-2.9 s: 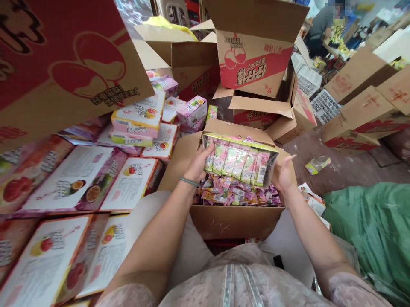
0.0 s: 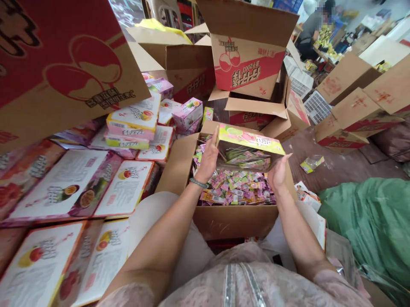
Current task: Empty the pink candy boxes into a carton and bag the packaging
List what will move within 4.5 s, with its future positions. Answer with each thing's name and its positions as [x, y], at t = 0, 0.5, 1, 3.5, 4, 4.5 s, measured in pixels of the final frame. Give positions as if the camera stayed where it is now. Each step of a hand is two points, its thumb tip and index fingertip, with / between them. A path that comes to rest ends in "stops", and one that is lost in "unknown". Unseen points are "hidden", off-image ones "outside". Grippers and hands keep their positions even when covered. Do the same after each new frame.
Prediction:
green candy box with clear window: [249, 148] [255, 152] [244, 146] [251, 154] [191, 110] [195, 114]
bunch of green and pink candy packets: [246, 159] [250, 163] [239, 161] [232, 183] [227, 169] [231, 172]
left hand: [215, 147]/[222, 130] [225, 154]/[231, 133] [198, 142]/[215, 129] [213, 140]/[223, 140] [153, 126]/[173, 122] [159, 126]/[181, 127]
right hand: [290, 154]/[271, 143] [292, 149]/[270, 142] [282, 141]/[273, 132] unknown

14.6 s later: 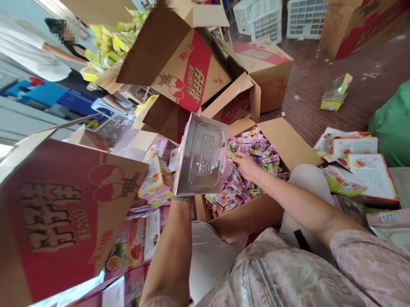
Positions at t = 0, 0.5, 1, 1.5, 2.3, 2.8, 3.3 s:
pink candy box with clear window: hidden hidden [150, 179] [145, 177] [148, 173] [152, 166] [139, 179]
bunch of pink and purple candy packets: [245, 166] [234, 170] [238, 169] [232, 171] [225, 175] [237, 168] [230, 173]
right hand: [225, 151]/[233, 160] [235, 164]/[239, 140] [213, 185]/[205, 178] [206, 192]/[200, 175] [220, 172]/[223, 159] [221, 203]/[218, 190] [245, 158]/[251, 144]

